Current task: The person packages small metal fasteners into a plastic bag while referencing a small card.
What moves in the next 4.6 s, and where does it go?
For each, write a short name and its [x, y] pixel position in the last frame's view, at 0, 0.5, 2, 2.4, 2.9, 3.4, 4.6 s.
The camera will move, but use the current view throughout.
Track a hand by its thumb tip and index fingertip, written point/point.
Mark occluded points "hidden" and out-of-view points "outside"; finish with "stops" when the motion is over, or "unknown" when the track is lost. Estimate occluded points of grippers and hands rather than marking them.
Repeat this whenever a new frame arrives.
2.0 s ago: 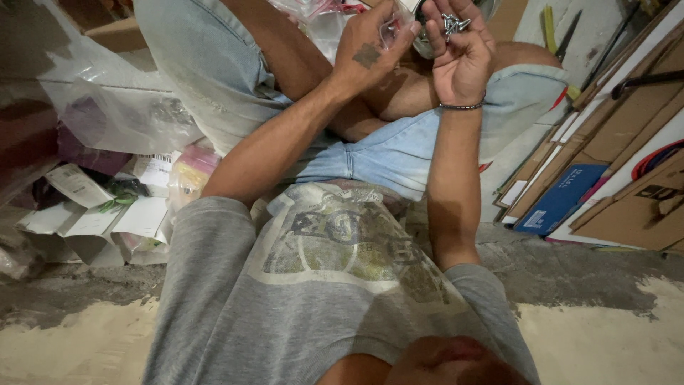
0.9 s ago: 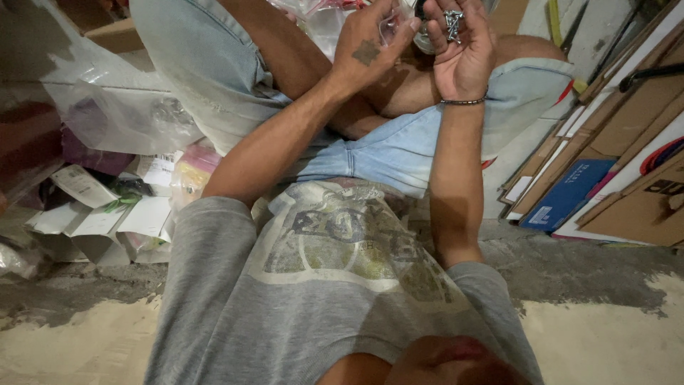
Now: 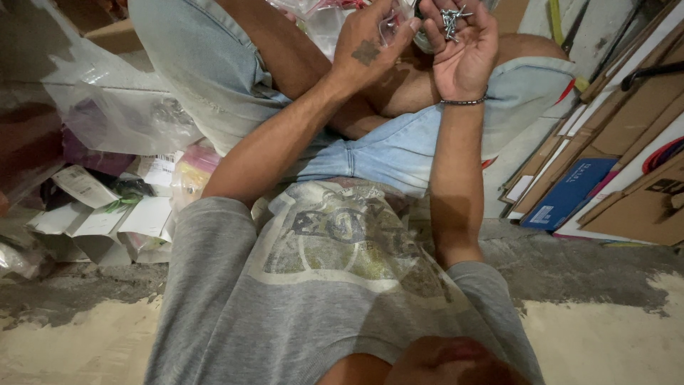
small clear zip bag: [390, 25] [390, 25] [401, 49] [413, 63] [407, 63] [358, 13] [397, 44]
left hand: [417, 22]/[397, 29] [417, 23]/[398, 28] [432, 59]/[410, 56] [423, 84]/[411, 76] [421, 92]/[422, 79] outside/[375, 18] [419, 48]/[408, 47]
right hand: [479, 7]/outside [476, 8]/outside [452, 32]/[453, 32] [429, 66]/[413, 61] [398, 70]/[394, 74] [460, 29]/[460, 16] [418, 42]/[419, 37]

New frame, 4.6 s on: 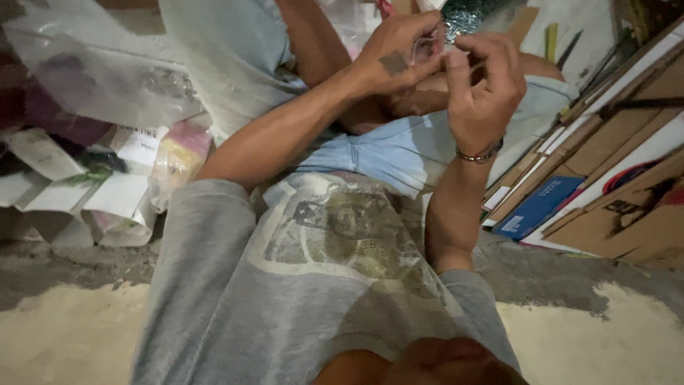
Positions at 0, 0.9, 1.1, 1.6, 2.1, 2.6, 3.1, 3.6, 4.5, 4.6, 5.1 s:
small clear zip bag: [426, 47] [453, 56] [457, 63] [447, 59] [446, 75] hidden hidden hidden hidden hidden hidden
left hand: [448, 53]/[435, 51] [454, 42]/[449, 50] [458, 48]/[454, 52] [460, 61]/[454, 58] [451, 70]/[446, 59] [425, 97]/[420, 89] [411, 135]/[398, 119] [409, 178]/[388, 173] [432, 70]/[435, 46] [434, 63]/[432, 57] [440, 37]/[428, 38]
right hand: [458, 48]/[459, 42] [473, 61]/[486, 45] [478, 59]/[475, 62] [461, 60]/[461, 63] [455, 67]/[457, 71] [468, 40]/[473, 51] [415, 45]/[410, 44] [371, 57]/[385, 27] [444, 56]/[454, 46] [451, 52]/[467, 33] [461, 47]/[456, 60]

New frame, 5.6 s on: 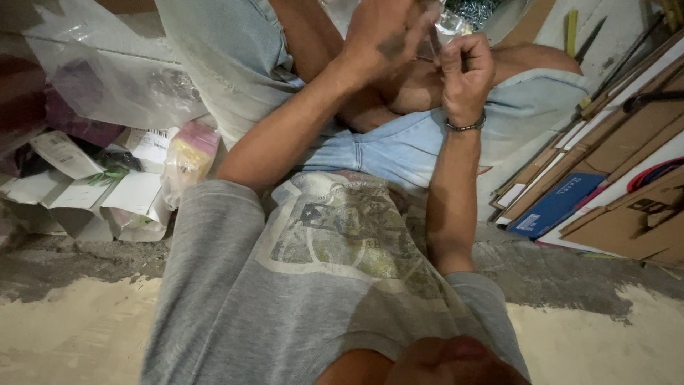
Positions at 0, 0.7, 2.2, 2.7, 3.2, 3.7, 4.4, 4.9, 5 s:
small clear zip bag: [432, 45] [442, 40] hidden [421, 13] [415, 12] [417, 20] stops
left hand: [436, 11]/[416, 16] [447, 47]/[436, 43] unknown
right hand: [451, 44]/[452, 50] [434, 45]/[444, 71] [478, 24]/[509, 1] outside outside [540, 7]/[520, 22] outside/[523, 32] [497, 30]/outside [484, 35]/outside

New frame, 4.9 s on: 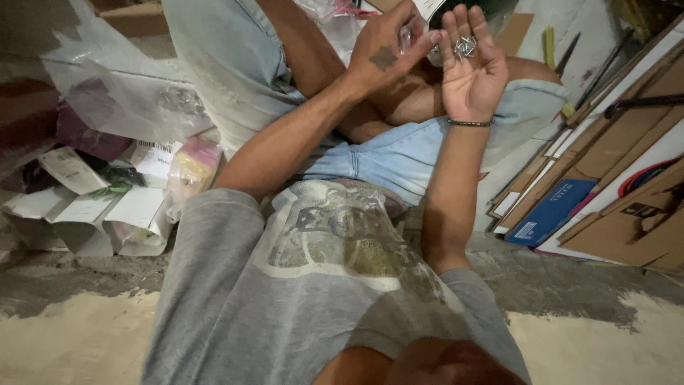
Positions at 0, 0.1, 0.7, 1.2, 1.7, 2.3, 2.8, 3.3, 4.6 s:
right hand: [481, 42]/[473, 11] [469, 47]/[474, 12] [475, 42]/[472, 13] [455, 55]/[471, 14] [454, 50]/[468, 17] [471, 45]/[468, 18] [473, 43]/[466, 19] [474, 42]/[466, 20] [501, 14]/[492, 48]

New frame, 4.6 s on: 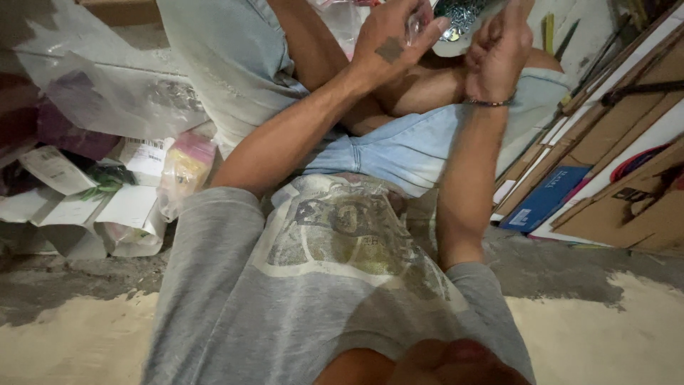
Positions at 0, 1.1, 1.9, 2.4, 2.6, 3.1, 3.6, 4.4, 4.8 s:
small clear zip bag: [415, 26] [419, 32] [429, 63] [428, 60] [429, 60] [427, 56] [440, 48] [446, 69] [448, 63]
left hand: [444, 21]/[426, 27] [449, 32]/[429, 32] [444, 85]/[432, 74] [449, 87]/[437, 73] [450, 84]/[450, 72] [454, 70]/[445, 63] [445, 74]/[458, 16] [452, 59]/[448, 61] [449, 66]/[444, 61]
right hand: outside/[499, 35] [513, 13]/[509, 24] [450, 65]/[432, 66] [443, 68]/[427, 70] [442, 61]/[434, 59] [462, 60]/[459, 39] [452, 55]/[450, 51] [467, 69]/[468, 69] [458, 66]/[459, 69]

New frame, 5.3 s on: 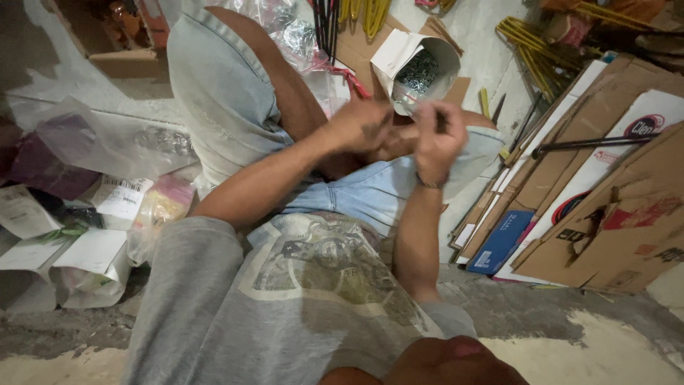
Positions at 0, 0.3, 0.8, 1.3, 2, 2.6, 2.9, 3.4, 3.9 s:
small clear zip bag: hidden hidden hidden hidden [390, 118] [405, 102] [402, 100] [399, 91] [400, 98]
left hand: [391, 131]/[379, 126] [379, 156]/[374, 153] [385, 208]/[366, 211] [388, 200]/[371, 205] [384, 123]/[399, 106] [400, 107]/[391, 106] [400, 94]/[395, 97] [387, 72]/[384, 81] [409, 112]/[404, 101]
right hand: [426, 104]/[427, 108] [364, 89]/[364, 84] [344, 109]/[349, 100] [337, 106]/[348, 89] [388, 120]/[398, 109] [412, 110]/[414, 103] [415, 103]/[413, 103] [413, 101]/[409, 108] [413, 100]/[411, 116]

